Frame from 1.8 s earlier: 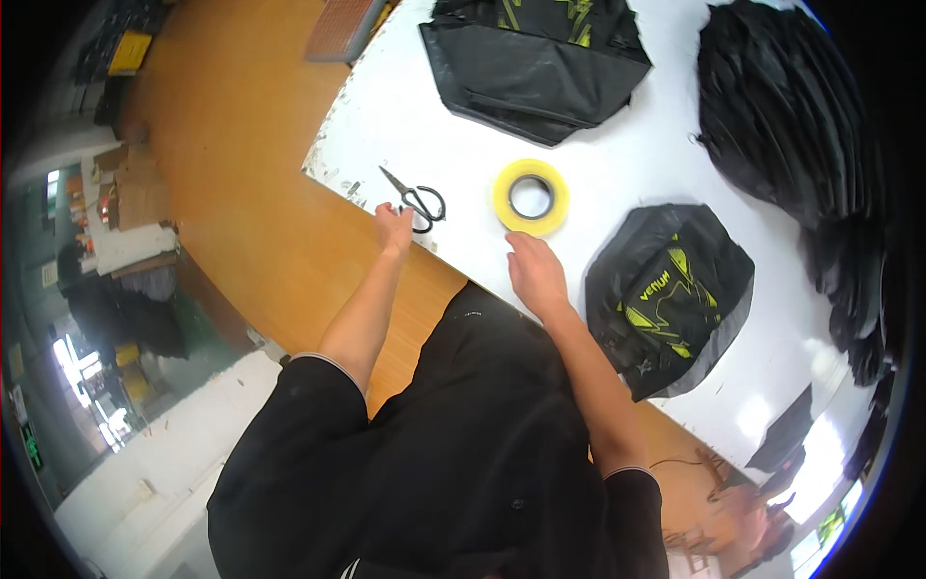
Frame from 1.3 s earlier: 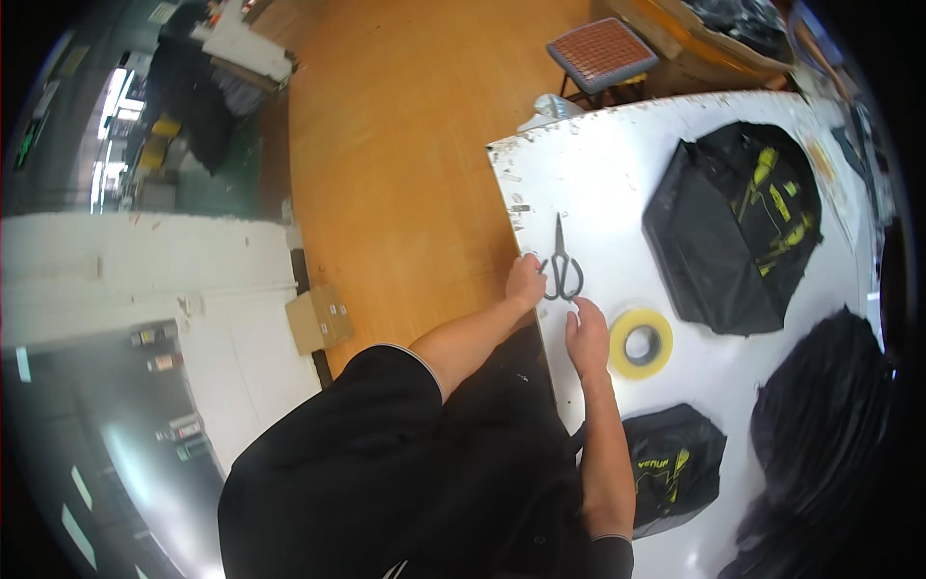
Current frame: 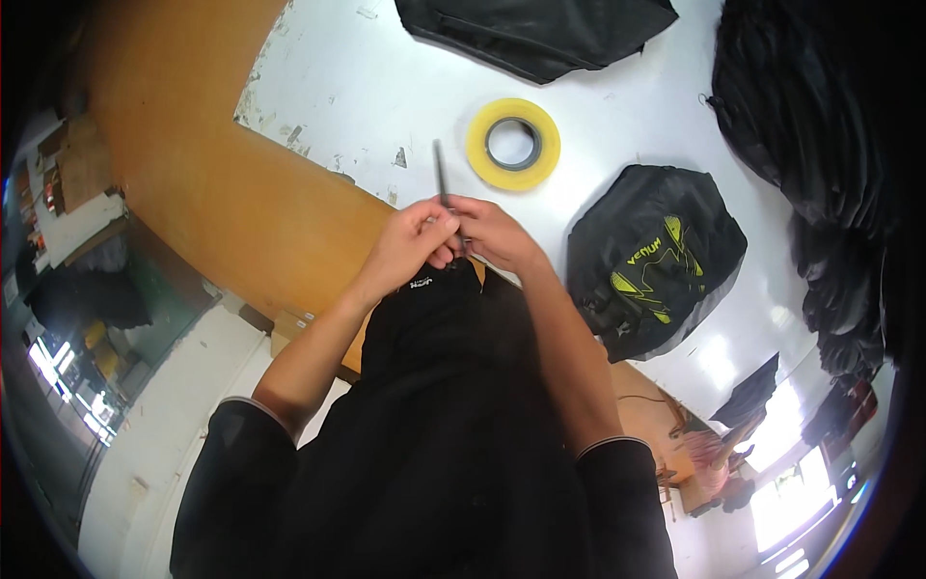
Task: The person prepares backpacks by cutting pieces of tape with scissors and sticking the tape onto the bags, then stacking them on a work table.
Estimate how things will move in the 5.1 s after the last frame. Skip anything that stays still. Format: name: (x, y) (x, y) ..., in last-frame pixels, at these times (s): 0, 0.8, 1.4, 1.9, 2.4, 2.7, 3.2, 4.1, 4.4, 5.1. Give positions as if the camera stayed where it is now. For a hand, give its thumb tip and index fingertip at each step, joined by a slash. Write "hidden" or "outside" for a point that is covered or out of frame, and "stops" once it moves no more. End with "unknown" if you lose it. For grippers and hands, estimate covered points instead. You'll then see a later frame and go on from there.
black scissors: (444, 200) (593, 190) (571, 139) (583, 172) (589, 199) (525, 270) (521, 273) (526, 299) (539, 308) (527, 307)
yellowish roll of clear tape: (512, 143) (512, 143) (513, 141) (535, 183) (536, 199) (539, 198) (537, 200) (524, 232) stops
left hand: (453, 217)/(451, 217) (490, 175)/(478, 171) (488, 170)/(490, 173) (477, 206)/(478, 205) (468, 224)/(468, 221) (472, 212)/(474, 217) (483, 232)/(473, 224) (485, 278)/(480, 270) (488, 286)/(490, 270) (495, 281)/(497, 266)
right hand: (448, 222)/(433, 216) (565, 184)/(581, 180) (541, 137)/(577, 132) (566, 174)/(591, 163) (575, 212)/(593, 192) (519, 281)/(527, 268) (517, 285)/(523, 278) (521, 301)/(541, 307) (530, 311)/(548, 312) (532, 294)/(535, 309)

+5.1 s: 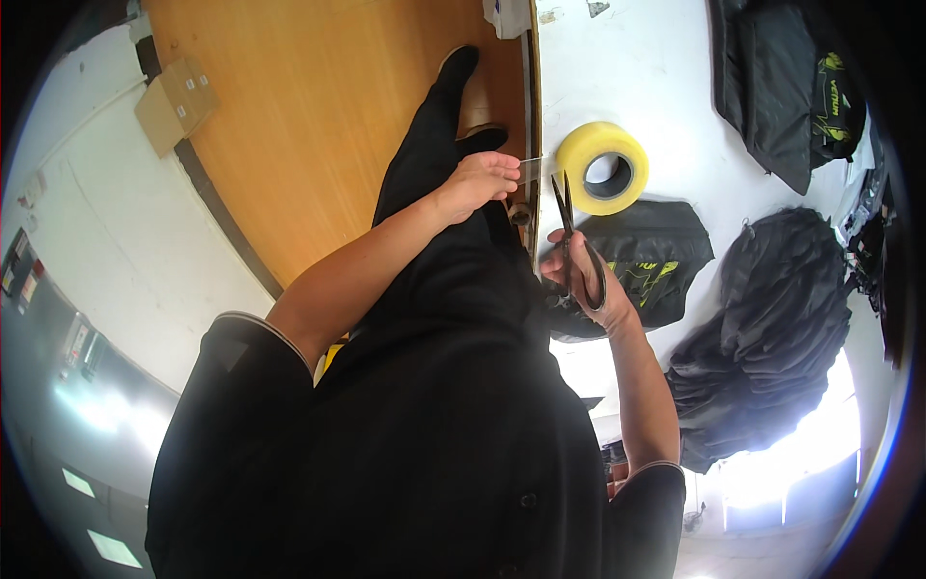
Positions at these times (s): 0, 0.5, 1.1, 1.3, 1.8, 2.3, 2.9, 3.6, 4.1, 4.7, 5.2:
black scissors: (569, 236) (555, 218) (550, 205) (549, 197) (639, 40) (653, 54) stops
piece of clear tape: (531, 169) (529, 167) (523, 167) (509, 164) (489, 127) (595, 194) (640, 250) (645, 210) (646, 199) (632, 205) (637, 203)
left hand: (512, 176)/(517, 163) (518, 169)/(516, 160) (513, 172)/(512, 158) (504, 167)/(502, 155) (491, 139)/(490, 116) (598, 197)/(600, 173) (641, 260)/(645, 243) (643, 213)/(649, 199) (649, 200)/(651, 190) (634, 200)/(640, 194) (635, 201)/(645, 191)
right hand: (582, 228)/(549, 237) (552, 205)/(543, 234) (539, 189)/(542, 223) (534, 185)/(543, 215) (630, 58)/(650, 48) (613, 214)/(614, 202) (640, 254)/(640, 248) (652, 219)/(651, 214) (650, 208)/(647, 201) (640, 210)/(639, 208) (640, 206)/(642, 209)

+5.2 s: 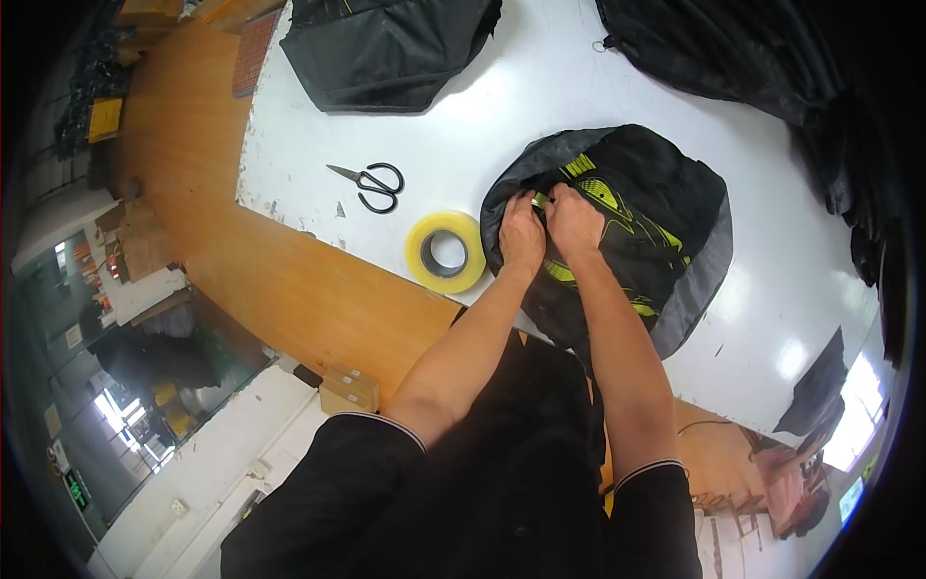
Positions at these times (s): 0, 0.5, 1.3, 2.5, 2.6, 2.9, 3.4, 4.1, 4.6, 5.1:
left hand: (531, 206)/(530, 188) (539, 203)/(535, 190) (547, 230)/(544, 201) (535, 232)/(532, 206) (533, 231)/(531, 205) (538, 229)/(540, 200) (540, 224)/(539, 199) (547, 197)/(545, 206) (542, 183)/(535, 195) (552, 179)/(544, 209)
right hand: (545, 199)/(556, 195) (552, 202)/(557, 198) (610, 248)/(613, 227) (549, 191)/(550, 186) (550, 189)/(553, 185) (560, 188)/(562, 187) (571, 187)/(572, 186) (578, 183)/(577, 184) (566, 194)/(561, 182) (576, 217)/(575, 201)

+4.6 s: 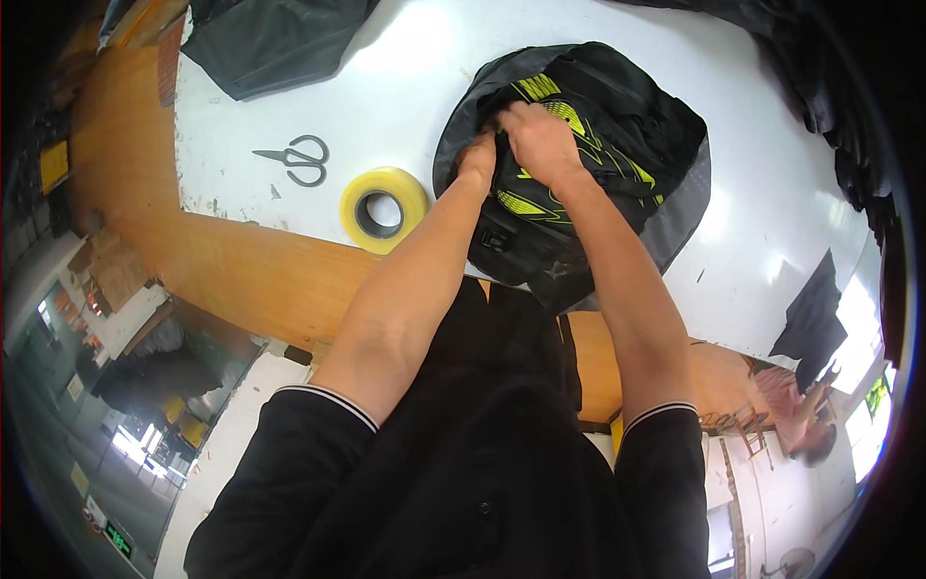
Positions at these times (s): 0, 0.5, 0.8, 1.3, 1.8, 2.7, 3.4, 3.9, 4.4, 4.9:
piece of clear tape: hidden (501, 126) (505, 126) (503, 126) (499, 122) (499, 117) hidden hidden hidden (507, 103)
black and lime Venum backpack: (572, 174) (575, 176) (575, 175) (574, 176) (574, 177) (579, 175) (580, 175) (577, 168) (588, 169) (593, 174)
left hand: (490, 120)/(486, 133) (498, 114)/(494, 146) (501, 119)/(495, 141) (505, 112)/(493, 134) (489, 105)/(489, 123) (492, 154)/(505, 118) (498, 137)/(513, 106) (492, 136)/(508, 103) (553, 151)/(518, 108) (488, 206)/(459, 186)
right hand: (514, 128)/(508, 116) (530, 151)/(527, 134) (537, 159)/(530, 144) (528, 162)/(516, 134) (525, 149)/(508, 127) (671, 235)/(696, 220) (663, 254)/(676, 258) (661, 248)/(672, 247) (665, 242)/(664, 234) (687, 237)/(672, 222)

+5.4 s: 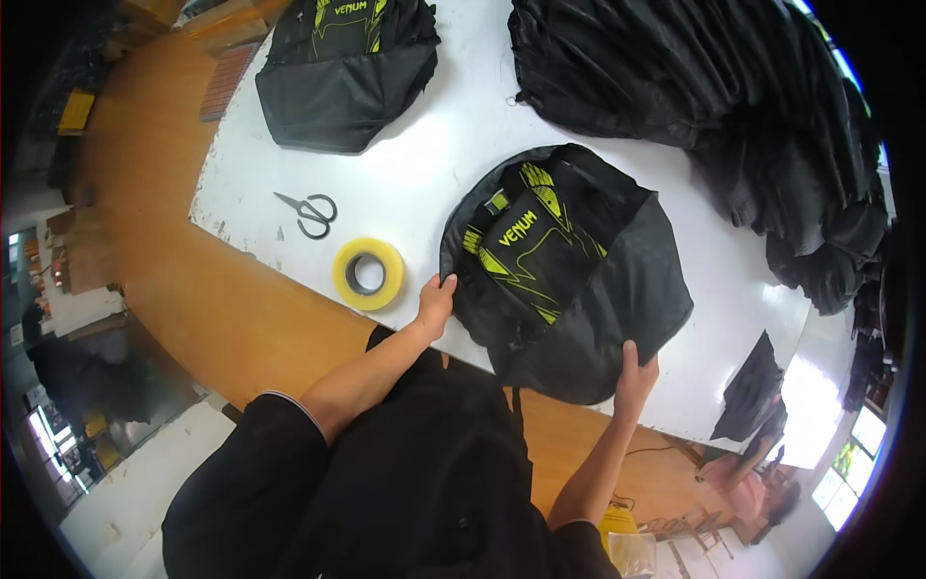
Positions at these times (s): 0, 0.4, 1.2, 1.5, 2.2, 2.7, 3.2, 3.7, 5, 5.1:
piece of clear tape: (496, 201) (431, 107) hidden hidden hidden hidden hidden hidden hidden hidden
black and lime Venum backpack: (566, 272) (516, 207) (344, 53) (359, 44) stops
black and lime Venum backpack: hidden hidden hidden hidden (857, 134) hidden (828, 319) (604, 344) (592, 336) (590, 336)
left hand: (454, 271)/(458, 279) (366, 171)/(376, 179) (324, 67)/(310, 42) (363, 46)/(357, 26) (791, 109)/(795, 79) unknown
right hand: (631, 338)/(638, 327) (606, 307)/(625, 284) (360, 158)/(365, 150) (534, 266)/(546, 258) (637, 335)/(654, 343) (636, 335)/(655, 344) (638, 345)/(648, 352) (637, 396)/(641, 387) (520, 325)/(548, 305) (523, 329)/(549, 308)

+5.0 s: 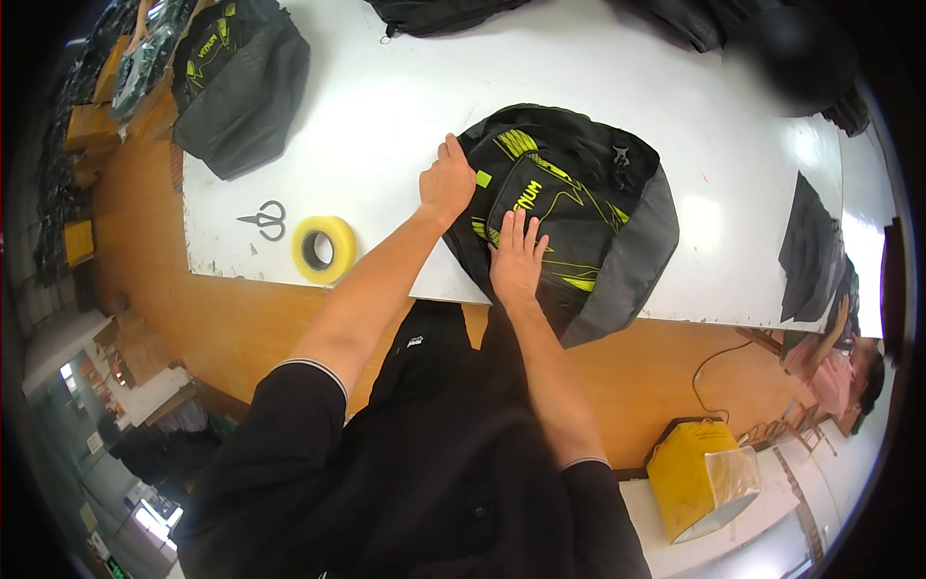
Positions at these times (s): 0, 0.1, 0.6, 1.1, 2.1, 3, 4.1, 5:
black scissors: (262, 220) (262, 220) (262, 220) (262, 220) (262, 220) (323, 241) (380, 275) (360, 221)
yellowish roll of clear tape: (324, 249) (324, 249) (324, 249) (324, 249) (324, 249) (324, 249) (359, 235) (354, 233)
black and lime Venum backpack: (561, 223) (557, 223) (517, 184) (521, 178) (503, 177) stops
left hand: (466, 164)/(448, 137) (452, 165)/(441, 147) (405, 195)/(395, 185) (427, 192)/(413, 182) (282, 227)/(275, 237) (324, 261)/(328, 239) (340, 276)/(362, 277) (354, 275)/(360, 272)
right hand: (493, 243)/(512, 210) (495, 246)/(512, 213) (457, 230)/(478, 185) (488, 194)/(498, 174) (487, 247)/(494, 224) (368, 247)/(359, 259) (385, 282)/(395, 270) (364, 232)/(380, 209)

